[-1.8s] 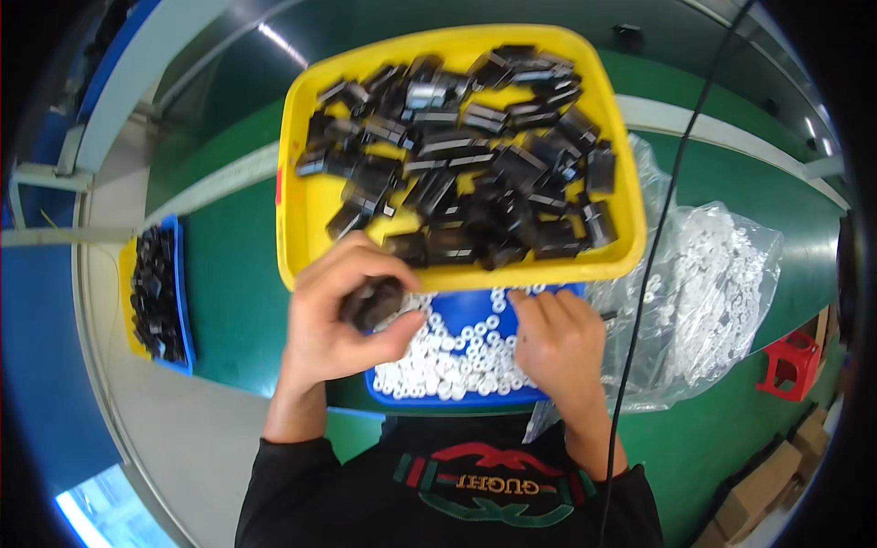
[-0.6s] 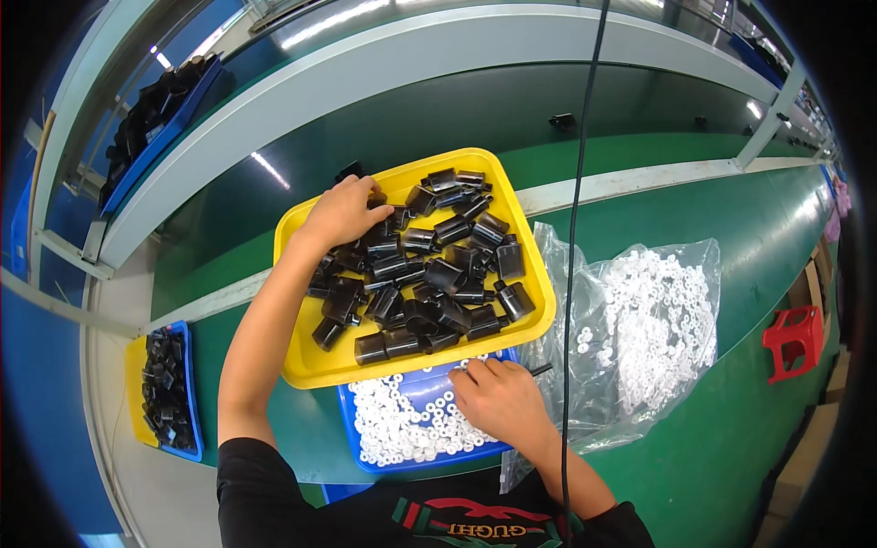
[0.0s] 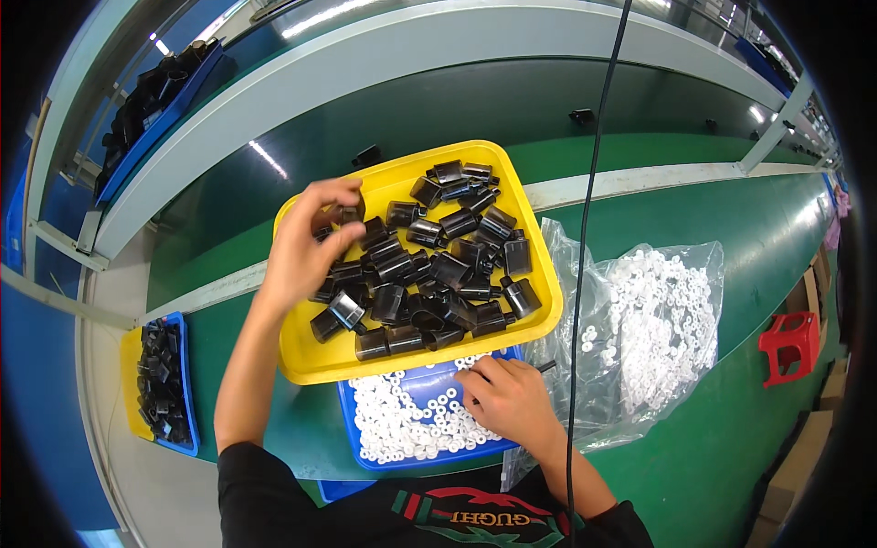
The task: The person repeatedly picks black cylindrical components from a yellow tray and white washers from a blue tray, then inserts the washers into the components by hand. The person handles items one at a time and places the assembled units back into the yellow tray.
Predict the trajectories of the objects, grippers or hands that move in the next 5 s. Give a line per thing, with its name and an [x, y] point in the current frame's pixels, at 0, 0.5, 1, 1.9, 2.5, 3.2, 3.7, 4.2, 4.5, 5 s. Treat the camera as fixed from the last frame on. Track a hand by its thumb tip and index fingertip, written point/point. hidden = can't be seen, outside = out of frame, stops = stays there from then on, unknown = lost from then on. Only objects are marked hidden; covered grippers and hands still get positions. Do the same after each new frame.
black cylindrical component: [345, 212] [350, 364] [356, 389] [370, 399] [366, 408] [367, 412] [341, 400] [336, 329] [345, 149] [362, 151]
thin black rod tool: [545, 366] [488, 414] [468, 438] [452, 390] [399, 413] [449, 396] [487, 382] [546, 374] [546, 374] [538, 373]
white washer: hidden [464, 385] [417, 396] hidden hidden hidden hidden hidden hidden hidden
left hand: [363, 237]/[354, 203] [398, 400]/[388, 345] [426, 439]/[421, 380] [426, 423]/[422, 396] [436, 432]/[423, 406] [443, 438]/[423, 411] [409, 416]/[395, 404] [347, 363]/[333, 307] [360, 156]/[342, 142] [361, 153]/[342, 138]
right hand: [471, 389]/[465, 379] [469, 393]/[461, 378] [420, 436]/[413, 397] [472, 453]/[467, 465] [420, 463]/[445, 466] [420, 462]/[442, 464] [464, 459]/[487, 467] [476, 392]/[470, 374] [476, 391]/[471, 369] [466, 393]/[466, 380]

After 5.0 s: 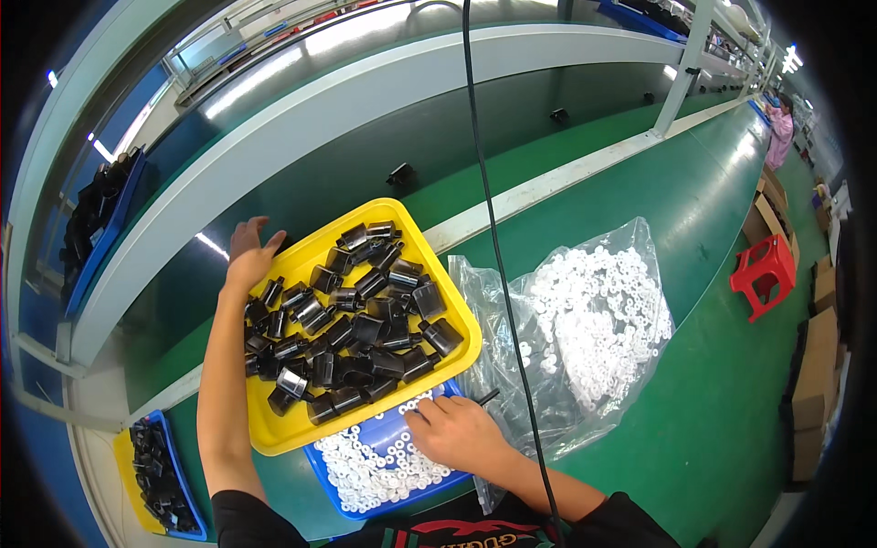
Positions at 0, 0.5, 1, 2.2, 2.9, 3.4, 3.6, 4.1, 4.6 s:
black cylindrical component: hidden hidden [373, 251] [356, 462] [385, 456] [387, 459] [371, 483] [371, 480] [378, 478]
thin black rod tool: [488, 397] [493, 397] [491, 394] [404, 485] [429, 473] [431, 478] [419, 497] [371, 447] [335, 465]
left hand: [284, 234]/[266, 223] [360, 307]/[349, 287] [378, 264]/[377, 240] [368, 482]/[342, 457] [310, 453]/[292, 433] [337, 500]/[334, 467] [386, 488]/[367, 441] [388, 488]/[381, 475] [395, 491]/[387, 473]
right hand: [424, 432]/[420, 420] [424, 430]/[422, 421] [430, 427]/[424, 418] [376, 479]/[356, 453] [398, 468]/[381, 440] [401, 472]/[382, 445] [388, 497]/[362, 467] [378, 497]/[394, 502] [345, 494]/[372, 497]

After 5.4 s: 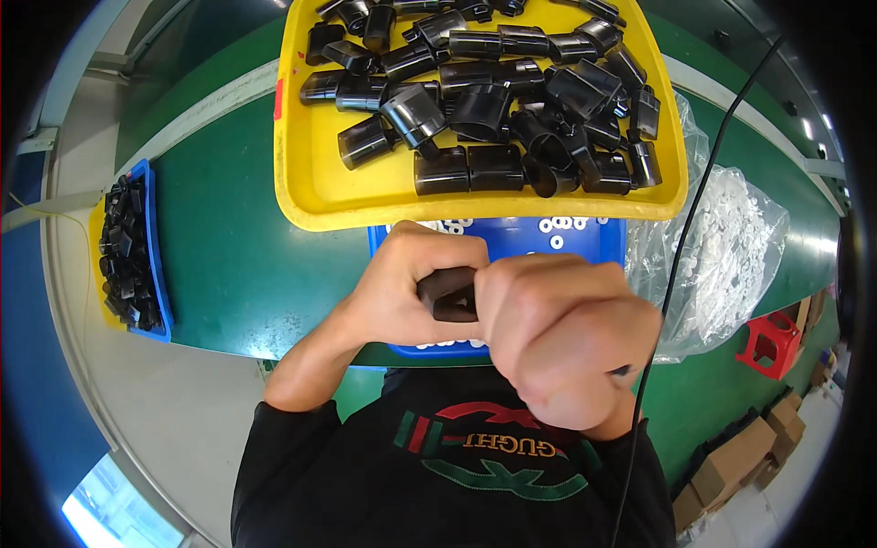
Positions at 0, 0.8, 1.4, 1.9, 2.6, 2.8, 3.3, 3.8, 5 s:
black cylindrical component: [449, 295] [454, 303] [443, 308] [414, 310] outside outside outside stops
black cylindrical component: hidden outside outside outside outside outside outside [558, 19] [495, 309]
thin black rod tool: hidden hidden [480, 328] [581, 295] [631, 277] [633, 277] [635, 280] [626, 275] [619, 327]
left hand: [486, 329]/[470, 294] [488, 331]/[484, 299] [462, 331]/[448, 302] [435, 317]/[410, 310] outside outside [561, 10]/outside [581, 31]/[579, 15] [481, 352]/[500, 256]
right hand: [493, 381]/[532, 393] [507, 406]/[562, 378] [549, 441]/[582, 417] [603, 284]/[592, 263] [544, 261]/[551, 242] [550, 264]/[554, 246] [551, 268]/[556, 257] [548, 262]/[555, 261] [564, 287]/[578, 266]

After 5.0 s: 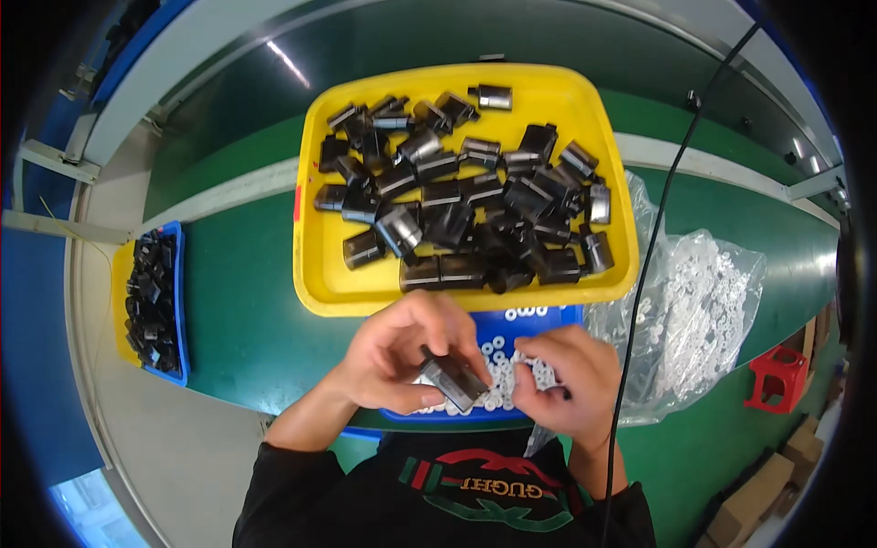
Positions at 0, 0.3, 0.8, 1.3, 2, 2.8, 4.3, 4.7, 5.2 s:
black cylindrical component: [454, 379] [462, 367] [464, 367] [460, 374] [450, 368] [444, 373] [424, 48] [439, 50] [469, 54]
black cylindrical component: [492, 97] [492, 97] [492, 97] [492, 97] [492, 97] [492, 97] [492, 97] [498, 99] [496, 129]
thin black rod tool: [565, 393] [538, 348] [541, 421] [535, 424] [468, 369] hidden [598, 346] stops
white washer: [518, 358] [507, 359] [488, 362] [469, 364] hidden hidden hidden hidden hidden
left hand: [440, 409]/[451, 341] [443, 391]/[456, 362] [434, 392]/[453, 363] [487, 399]/[496, 325] [467, 385]/[472, 359] [476, 393]/[471, 362] [437, 63]/[417, 62] [495, 99]/[487, 74] [487, 146]/[502, 121]
right hand: [520, 363]/[525, 346] [503, 402]/[516, 373] [467, 402]/[489, 357] [470, 407]/[475, 361] [506, 434]/[558, 442] [466, 423]/[480, 429] [525, 334]/[530, 321] [519, 337]/[525, 331] [513, 339]/[518, 324]

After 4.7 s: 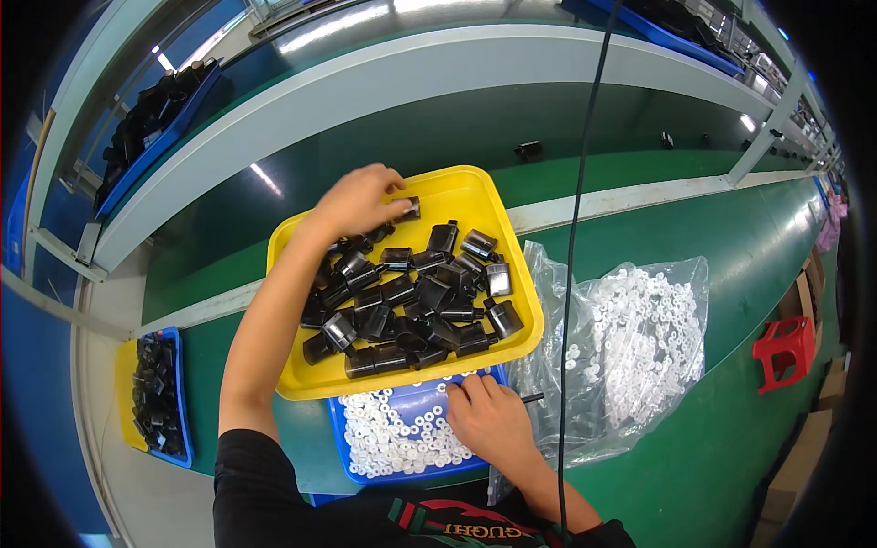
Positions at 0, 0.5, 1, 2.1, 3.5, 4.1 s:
black cylindrical component: [433, 151] [551, 138] stops
black cylindrical component: [407, 208] [399, 238] [383, 411] [408, 438] [398, 455] [413, 446]
thin black rod tool: [532, 397] [531, 395] hidden [453, 456] hidden [386, 425]
white washer: hidden hidden [442, 419] [393, 429] hidden hidden
left hand: [405, 208]/[398, 186] [397, 253]/[406, 229] [390, 421]/[382, 393] [417, 463]/[412, 418] [412, 455]/[414, 435] [422, 458]/[417, 431]
right hand: [457, 403]/[461, 397] [455, 405]/[455, 392] [450, 424]/[449, 411] [413, 455]/[410, 415] [408, 457]/[405, 440] [398, 468]/[422, 466]

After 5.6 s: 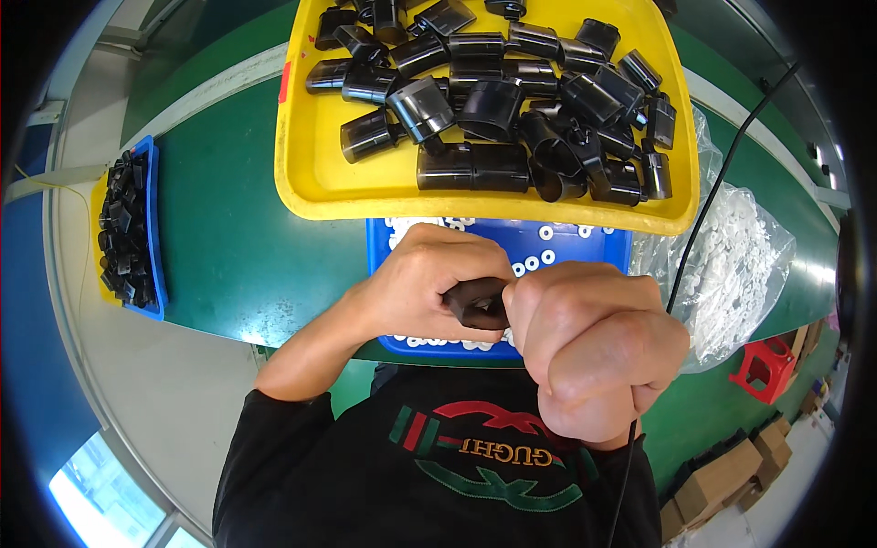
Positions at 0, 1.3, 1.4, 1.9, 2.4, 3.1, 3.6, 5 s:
black cylindrical component: [478, 303] [566, 295] [684, 189] outside outside outside outside hidden
black cylindrical component: [506, 7] [506, 7] [506, 7] [506, 7] [506, 7] [521, 7] [577, 71] [523, 285]
thin black rod tool: hidden hidden [641, 276] [631, 271] [620, 266] [626, 270] [638, 283] [575, 339]
left hand: [494, 331]/[500, 288] [457, 258]/[451, 258] [467, 227]/[439, 188] outside outside [518, 26]/[516, 2] [559, 100]/[581, 44] [518, 321]/[502, 251]
right hand: [509, 372]/[560, 393] [568, 277]/[563, 255] [560, 270]/[558, 244] [550, 254]/[554, 223] [542, 243]/[548, 223] [545, 257]/[552, 251] [561, 270]/[558, 247] [490, 316]/[549, 244]

